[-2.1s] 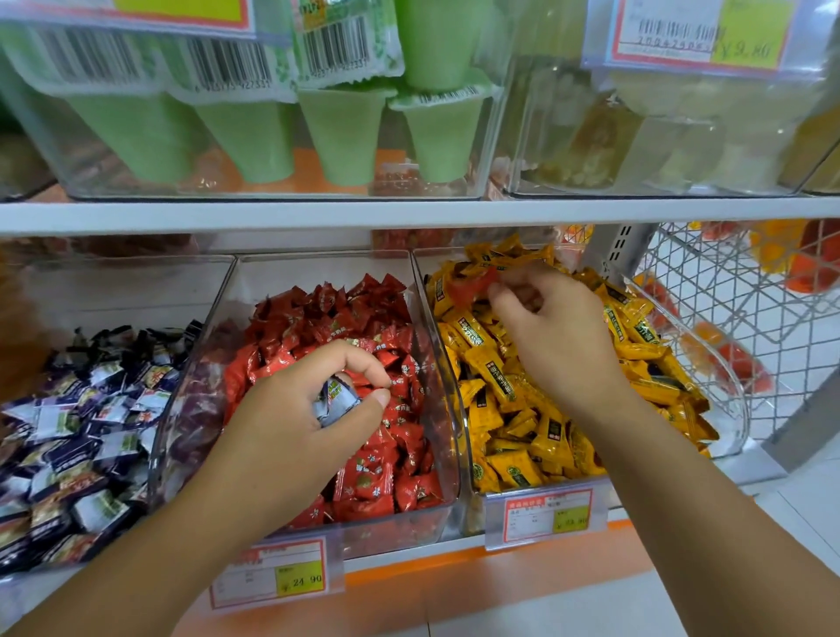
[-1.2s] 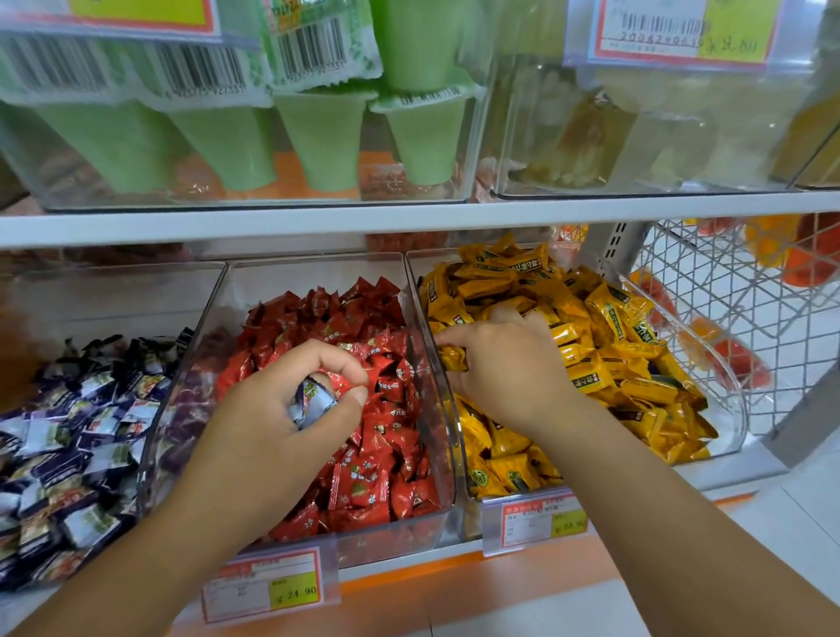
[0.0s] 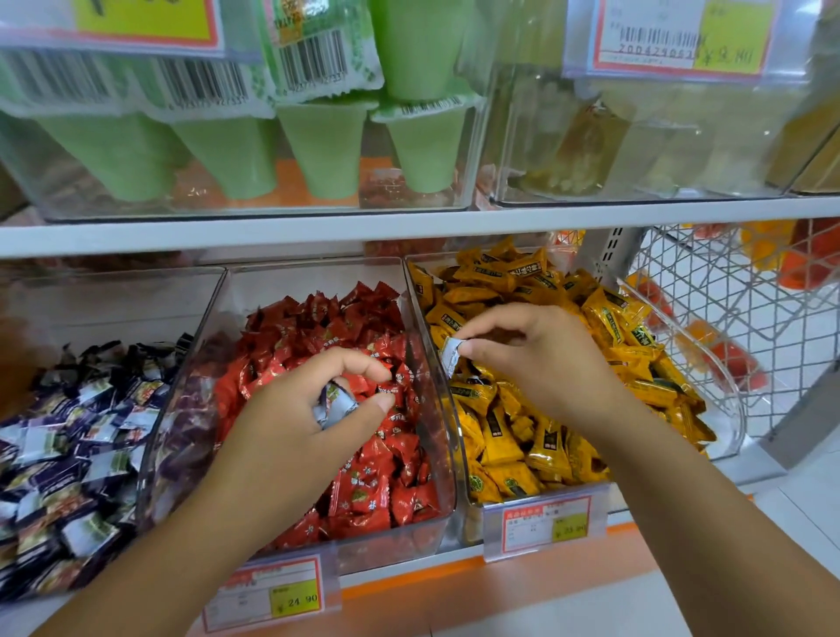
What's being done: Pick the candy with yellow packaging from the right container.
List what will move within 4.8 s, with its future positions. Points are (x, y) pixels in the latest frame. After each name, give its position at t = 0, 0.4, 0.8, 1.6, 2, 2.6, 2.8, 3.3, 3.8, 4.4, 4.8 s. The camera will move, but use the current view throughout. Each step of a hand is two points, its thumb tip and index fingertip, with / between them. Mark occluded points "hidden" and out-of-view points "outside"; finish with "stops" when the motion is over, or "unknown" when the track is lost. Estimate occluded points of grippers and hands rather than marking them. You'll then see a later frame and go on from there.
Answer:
bunch of blue-and-white candies: (333, 403) (369, 386) (309, 372) (287, 372) (342, 374) (378, 374) (380, 360) (358, 365) (359, 372) (357, 373) (398, 371)
blue-and-white wrapped candy: (450, 355) (398, 366) hidden hidden hidden hidden hidden hidden hidden hidden hidden
blue-and-white wrapped candy: hidden hidden hidden hidden (441, 343) (432, 340) (411, 372) (385, 378) (378, 363) (374, 366) hidden
blue-and-white wrapped candy: hidden hidden hidden hidden (474, 384) (474, 384) (474, 384) (474, 384) (477, 378) (462, 361) (455, 365)
left hand: (393, 397)/(394, 382) (430, 373)/(420, 376) (354, 358)/(346, 377) (329, 361)/(331, 382) (385, 367)/(400, 361) (440, 375)/(431, 354) (418, 346)/(412, 369) (383, 343)/(392, 362) (405, 363)/(401, 373) (399, 368)/(393, 373) (460, 371)/(460, 352)
right hand: (460, 342)/(454, 342) (430, 349)/(409, 343) (427, 365)/(428, 341) (430, 360)/(419, 333) (445, 348)/(434, 330) (430, 351)/(426, 340) (449, 346)/(422, 345) (466, 395)/(460, 367) (469, 359)/(467, 369) (471, 361)/(478, 364) (466, 372)/(473, 375)

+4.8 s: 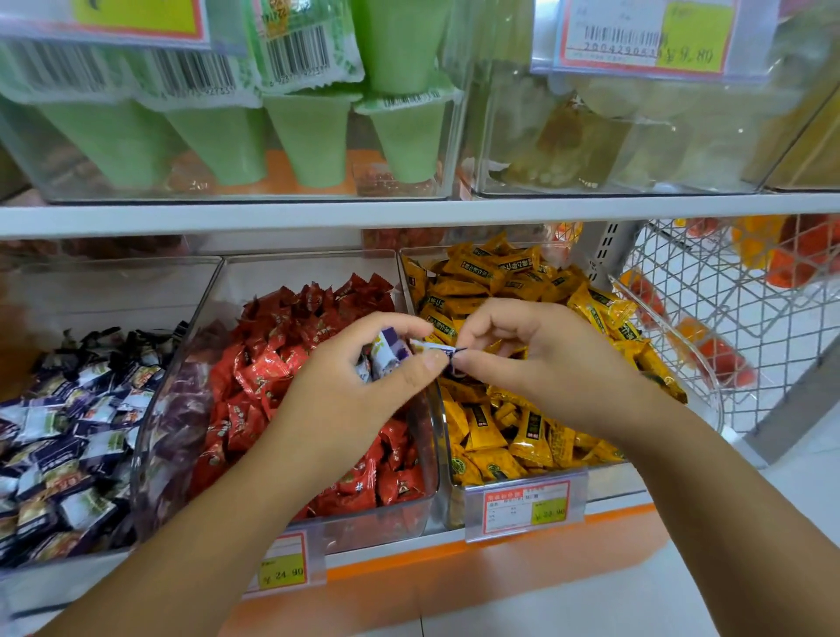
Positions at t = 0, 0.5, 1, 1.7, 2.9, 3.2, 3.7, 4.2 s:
bunch of blue-and-white candies: (382, 355) (459, 383) (473, 382) (441, 368) (431, 374) (431, 373) (380, 367) outside
blue-and-white wrapped candy: (437, 349) (502, 372) (519, 370) (487, 353) (476, 361) (476, 359) (419, 350) outside
yellow wrapped candy: hidden (641, 384) (641, 384) (650, 334) hidden hidden hidden hidden
blue-and-white wrapped candy: hidden hidden hidden (627, 382) (618, 365) (650, 333) (527, 316) (99, 337)
left hand: (441, 354)/(443, 338) (526, 392)/(509, 381) (535, 391)/(523, 385) (506, 374)/(491, 359) (493, 377)/(481, 371) (492, 374)/(483, 374) (435, 361)/(431, 363) outside
right hand: (450, 358)/(455, 361) (660, 340)/(655, 336) (656, 395)/(643, 362) (639, 338)/(636, 315) (623, 381)/(598, 355) (647, 350)/(634, 325) (525, 333)/(511, 309) (123, 355)/(79, 319)

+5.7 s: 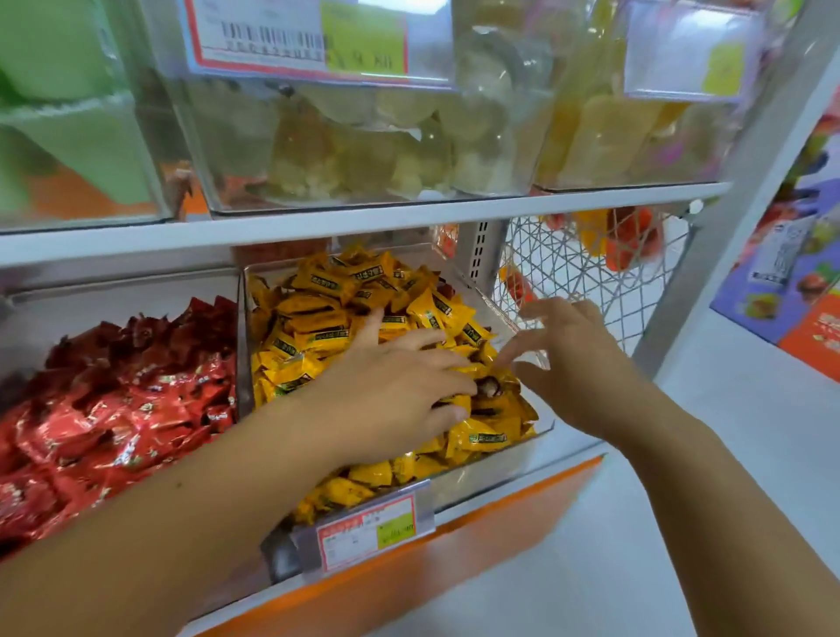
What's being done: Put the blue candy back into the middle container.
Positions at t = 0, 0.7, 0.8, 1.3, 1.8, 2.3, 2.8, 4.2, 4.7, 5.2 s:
blue-and-white wrapped candy: (487, 387) (487, 387) (498, 371) (481, 358) (373, 332) (324, 321) (294, 331) (336, 352) (331, 352) (298, 331)
blue-and-white wrapped candy: hidden hidden hidden hidden hidden (456, 383) (456, 383) (437, 344) (390, 332) hidden
blue-and-white wrapped candy: hidden hidden hidden hidden hidden hidden hidden hidden (447, 386) (454, 370)
left hand: (467, 404)/(483, 383) (440, 421)/(453, 391) (443, 425)/(455, 391) (475, 344)/(466, 331) (365, 316)/(374, 316) (356, 331)/(356, 309) (344, 324)/(362, 314) (407, 350)/(408, 340) (412, 348)/(419, 295) (370, 321)/(345, 346)
right hand: (509, 363)/(488, 366) (480, 386)/(475, 367) (490, 366)/(486, 351) (446, 369)/(454, 308) (426, 359)/(420, 316) (470, 338)/(437, 334) (481, 383)/(446, 331) (426, 340)/(433, 314) (412, 345)/(413, 329) (477, 394)/(448, 358)

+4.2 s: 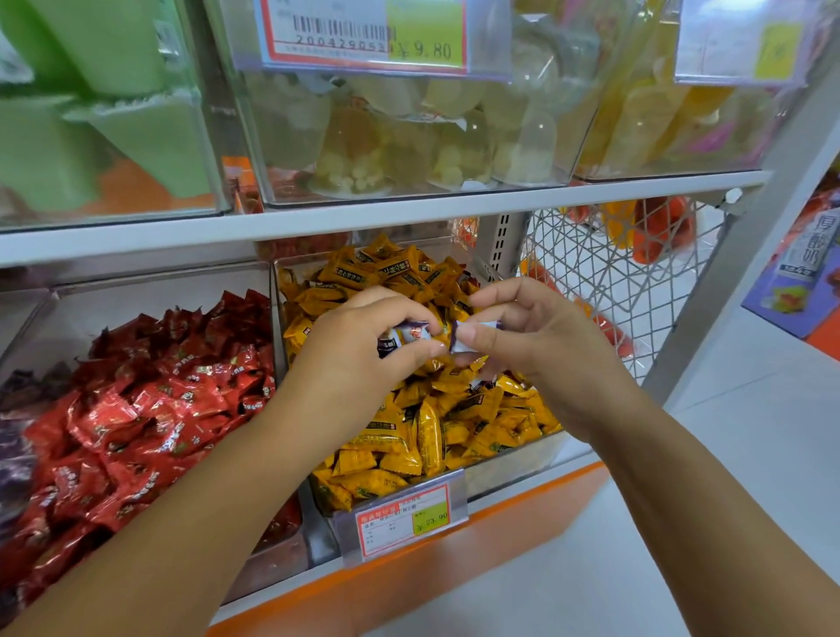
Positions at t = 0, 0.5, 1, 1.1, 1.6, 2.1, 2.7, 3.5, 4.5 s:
blue-and-white wrapped candy: (404, 338) (399, 337) (374, 313) (371, 313) (349, 318) (375, 341) (365, 341) (374, 348) (370, 341)
blue-and-white wrapped candy: (474, 335) (427, 323) hidden hidden hidden hidden hidden hidden hidden
blue-and-white wrapped candy: hidden (484, 376) (483, 362) (481, 362) (477, 360) (458, 345) (406, 333) (423, 325) (393, 321)
left hand: (442, 341)/(444, 331) (449, 339)/(455, 287) (410, 312)/(383, 337) (407, 309)/(373, 340) (373, 313)/(385, 323) (439, 352)/(437, 323) (397, 319)/(425, 320) (425, 332)/(419, 350) (401, 334)/(412, 336)
right hand: (464, 331)/(468, 305) (448, 336)/(451, 320) (507, 386)/(476, 351) (498, 379)/(477, 355) (476, 361)/(480, 371) (470, 334)/(465, 337) (518, 379)/(458, 361) (513, 311)/(493, 305) (503, 347)/(490, 337)

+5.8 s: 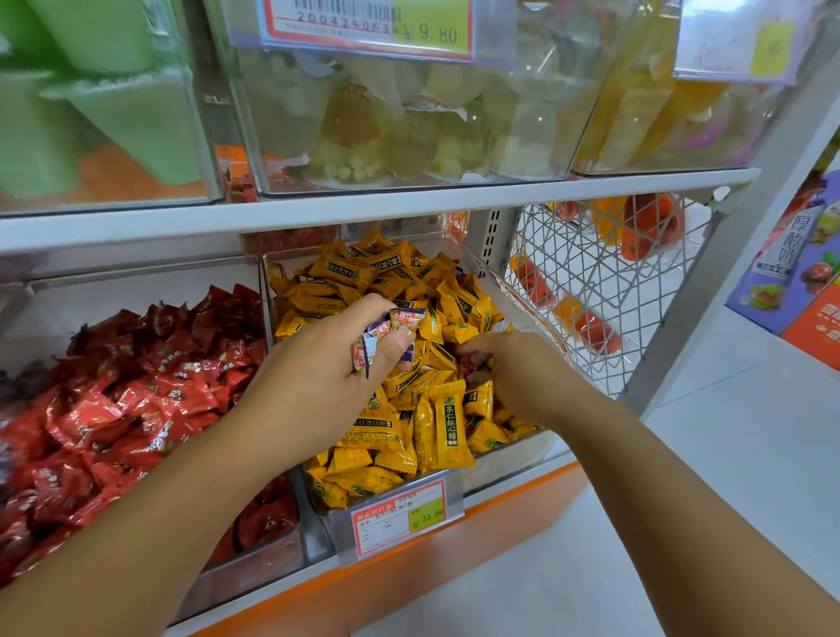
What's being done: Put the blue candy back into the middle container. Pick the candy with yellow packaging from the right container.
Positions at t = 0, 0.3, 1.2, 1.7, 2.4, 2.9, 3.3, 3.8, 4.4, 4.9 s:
blue-and-white wrapped candy: (374, 343) (348, 333) outside hidden hidden hidden hidden hidden hidden hidden
blue-and-white wrapped candy: (404, 323) (381, 307) outside hidden hidden hidden hidden hidden hidden hidden
red wrapped candy: (467, 364) (467, 364) hidden hidden hidden hidden (441, 314) (332, 308) hidden hidden
left hand: (407, 330)/(405, 347) (386, 314)/(396, 323) outside outside (387, 402)/(391, 328) (383, 399)/(395, 338) (374, 378)/(388, 325) (349, 316)/(350, 282) (332, 335)/(332, 282) (368, 349)/(374, 286)
right hand: (503, 370)/(451, 351) (487, 341)/(470, 349) (236, 374)/(205, 348) (237, 373)/(207, 354) (431, 330)/(408, 324) (435, 344)/(408, 335) (437, 317)/(426, 301) (417, 317)/(400, 294) (429, 299)/(424, 266) (474, 268)/(445, 263)

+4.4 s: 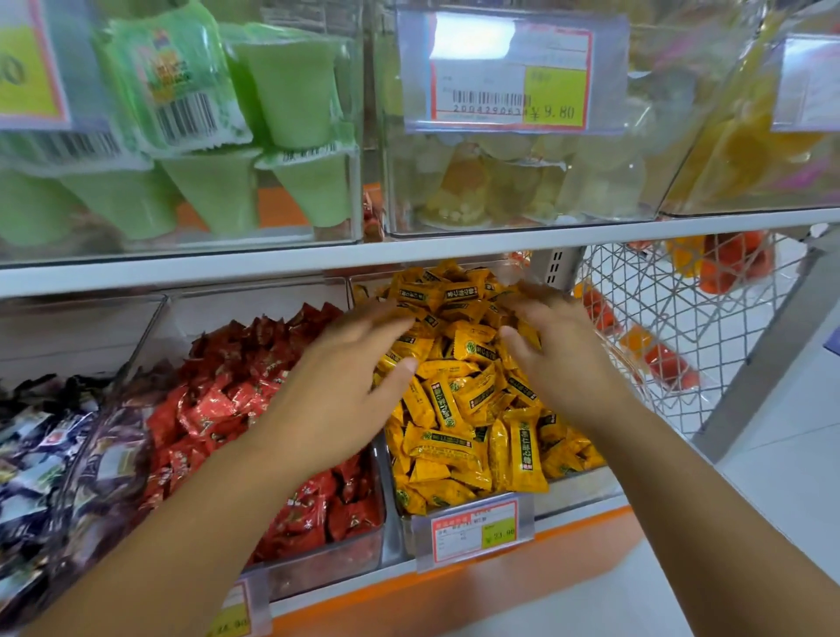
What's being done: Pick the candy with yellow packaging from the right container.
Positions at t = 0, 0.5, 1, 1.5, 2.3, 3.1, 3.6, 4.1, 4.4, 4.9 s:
blue-and-white wrapped candy: hidden hidden hidden hidden (443, 357) (291, 332) (325, 352) (417, 342) stops
red wrapped candy: hidden hidden hidden hidden (520, 332) (423, 317) hidden hidden hidden hidden
left hand: (421, 354)/(419, 306) (453, 369)/(454, 311) (451, 372)/(462, 311) (450, 371)/(460, 312) (442, 360)/(435, 302) (299, 328)/(299, 322) (342, 359)/(344, 349) (432, 349)/(440, 323) (436, 349)/(445, 329) (435, 351)/(443, 332)
right hand: (503, 325)/(499, 294) (547, 297)/(518, 292) (539, 309)/(500, 304) (537, 313)/(521, 316) (488, 341)/(471, 312) (398, 318)/(394, 303) (523, 292)/(489, 278) (535, 301)/(513, 295) (535, 332)/(511, 313) (530, 325)/(526, 317)

